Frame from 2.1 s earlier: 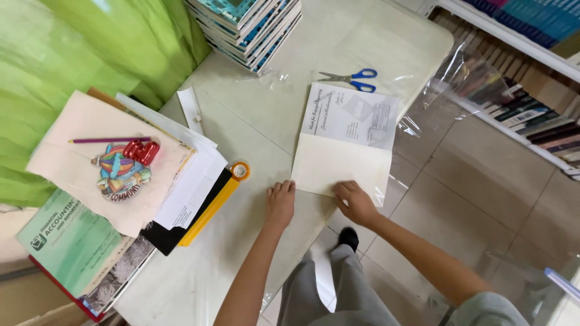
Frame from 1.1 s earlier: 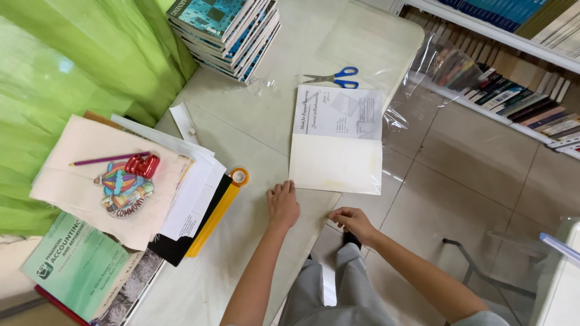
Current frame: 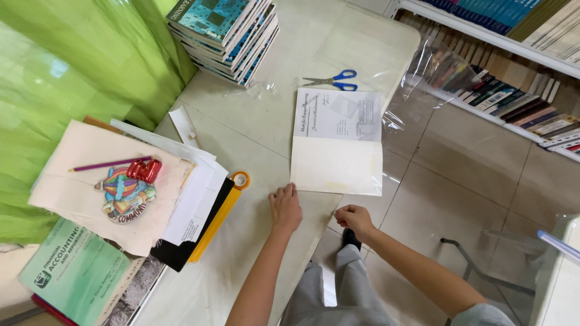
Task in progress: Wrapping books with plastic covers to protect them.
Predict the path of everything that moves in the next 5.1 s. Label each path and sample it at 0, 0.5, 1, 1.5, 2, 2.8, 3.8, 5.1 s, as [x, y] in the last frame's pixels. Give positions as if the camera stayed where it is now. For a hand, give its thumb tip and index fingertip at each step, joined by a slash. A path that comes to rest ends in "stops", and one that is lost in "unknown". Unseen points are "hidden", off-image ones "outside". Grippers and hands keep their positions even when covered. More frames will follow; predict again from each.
small strip of clear tape: [333, 214] [334, 205] [332, 178] [317, 168] [302, 150] [292, 147] [279, 132] [283, 136]
left hand: [293, 204]/[291, 185] [293, 204]/[292, 186] [297, 205]/[293, 185] [304, 198]/[295, 197] [313, 191]/[297, 186] [316, 183]/[292, 179] [288, 172]/[274, 157] [281, 154]/[274, 148]
right hand: [338, 211]/[337, 215] [339, 200]/[337, 201] [336, 177]/[338, 174] [320, 170]/[317, 162] [305, 152]/[299, 146] [295, 150]/[287, 143] [285, 135]/[278, 127] [285, 138]/[278, 125]

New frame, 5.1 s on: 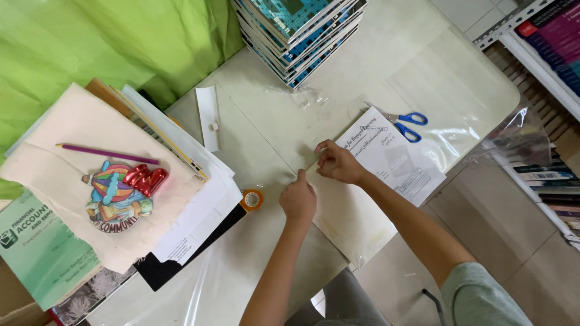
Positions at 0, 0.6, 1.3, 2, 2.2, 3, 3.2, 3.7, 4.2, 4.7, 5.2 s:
left hand: [307, 186]/[302, 174] [310, 192]/[305, 188] [319, 184]/[309, 175] [306, 181]/[307, 178] [306, 181]/[305, 184] [309, 183]/[307, 185] [311, 183]/[306, 184] [315, 179]/[310, 181] [314, 177]/[309, 179] [311, 181]/[310, 179] [309, 180]/[312, 176]
right hand: [319, 172]/[317, 153] [315, 178]/[321, 158] [316, 181]/[319, 157] [318, 167]/[315, 159] [315, 168]/[315, 160] [316, 174]/[316, 159] [315, 175]/[316, 158] [317, 168]/[316, 156] [319, 170]/[321, 151] [324, 173]/[328, 166] [322, 171]/[325, 168]

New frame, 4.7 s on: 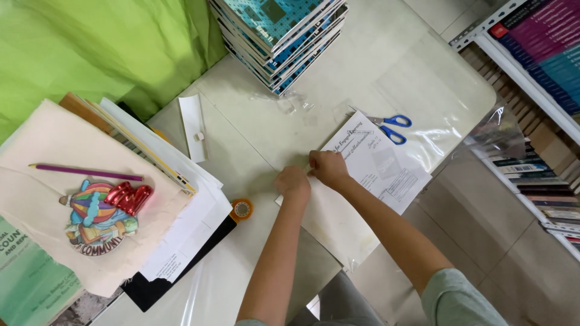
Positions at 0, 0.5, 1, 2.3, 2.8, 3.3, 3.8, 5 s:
math textbook in clear plastic cover: [357, 181] [358, 183] [358, 183] [354, 194] [347, 184] [347, 182] [346, 192] [343, 228]
left hand: [300, 182]/[298, 181] [297, 182]/[300, 178] [286, 198]/[296, 188] [296, 178]/[288, 181] [339, 192]/[330, 168] [323, 191]/[311, 160] [331, 180]/[323, 178] [312, 213]/[330, 208]
right hand: [312, 174]/[316, 167] [310, 172]/[313, 169] [308, 174]/[312, 168] [343, 203]/[343, 193] [403, 164]/[380, 166] [387, 181]/[389, 168] [374, 190]/[373, 171] [421, 183]/[371, 162]

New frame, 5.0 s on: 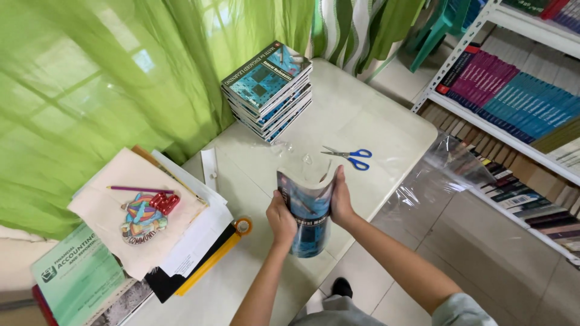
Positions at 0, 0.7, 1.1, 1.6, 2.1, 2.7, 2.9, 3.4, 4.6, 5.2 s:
math textbook in clear plastic cover: [307, 213] [276, 195] [287, 210] [318, 194] [336, 176] [311, 143] [305, 126] [280, 92] [294, 92] [321, 146]
blue General Mathematics textbook: [266, 76] [266, 76] [266, 76] [266, 76] [266, 76] [266, 76] [266, 76] [266, 76] hidden [295, 144]
left hand: [276, 192]/[293, 195] [226, 181]/[250, 175] [246, 186]/[268, 180] [280, 177]/[289, 187] [317, 210]/[313, 194] [267, 166]/[268, 163] [261, 149]/[259, 146] [256, 95]/[245, 95] [276, 109]/[258, 104] [281, 154]/[287, 158]
right hand: [342, 168]/[318, 165] [314, 174]/[303, 183] [314, 191]/[297, 202] [337, 180]/[335, 168] [357, 160]/[353, 152] [338, 133]/[339, 127] [331, 114]/[332, 113] [307, 85]/[308, 93] [324, 81]/[327, 77] [337, 131]/[335, 134]

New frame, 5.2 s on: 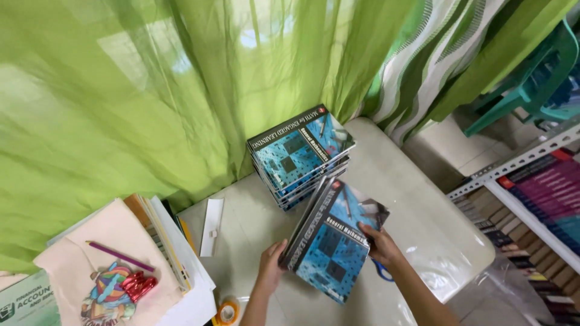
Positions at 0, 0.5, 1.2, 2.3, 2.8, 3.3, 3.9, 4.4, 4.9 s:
math textbook in clear plastic cover: [336, 240] [286, 276] [261, 269] [228, 250] hidden hidden hidden hidden hidden
blue General Mathematics textbook: [306, 222] [244, 257] hidden hidden hidden hidden hidden hidden hidden
blue General Mathematics textbook: [301, 149] [301, 149] [297, 149] [282, 239] [263, 264] [259, 271] [246, 256] stops
blue General Mathematics textbook: hidden hidden hidden [293, 148] [293, 148] [293, 148] [299, 141] [304, 158] [325, 234]
left hand: [284, 242]/[291, 243] [259, 272]/[257, 271] [263, 253]/[237, 239] [257, 242]/[240, 232] [251, 274]/[223, 265] [271, 231]/[253, 220] [280, 176]/[266, 176] [306, 204]/[292, 196] [293, 247]/[294, 244]
right hand: [361, 224]/[357, 223] [289, 245]/[295, 234] [292, 176]/[301, 180] [316, 258]/[303, 233] [282, 267]/[296, 248] [295, 215]/[296, 214] [295, 165]/[318, 169] [318, 179]/[324, 176] [347, 250]/[348, 240]

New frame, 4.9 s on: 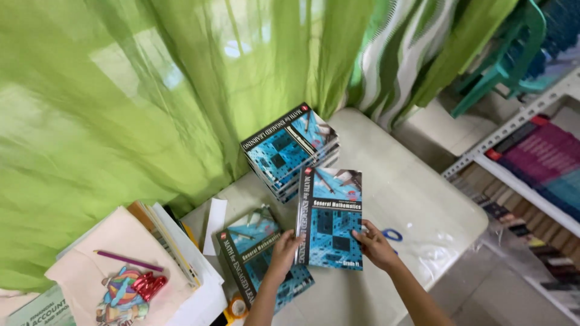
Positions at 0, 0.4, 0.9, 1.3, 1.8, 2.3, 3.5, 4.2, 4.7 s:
blue General Mathematics textbook: [331, 218] [356, 259] [425, 229] [448, 232] [434, 222] [439, 223] [454, 239] [449, 216] [394, 203]
clear plastic sheet: [458, 249] [458, 249] [458, 249] [458, 249] [461, 271] [468, 269] [478, 262] [460, 254] [436, 232]
left hand: [302, 236]/[302, 234] [332, 273]/[328, 255] [361, 240]/[364, 239] [385, 256]/[384, 249] [403, 266]/[399, 259] [410, 268]/[406, 265] [404, 234]/[400, 236] [384, 171]/[383, 171] [347, 165]/[346, 167]
right hand: [354, 232]/[353, 224] [372, 268]/[373, 244] [437, 237]/[436, 219] [456, 233]/[447, 217] [442, 223]/[444, 213] [450, 219]/[454, 201] [471, 240]/[463, 229] [466, 215]/[452, 202] [408, 211]/[404, 201]

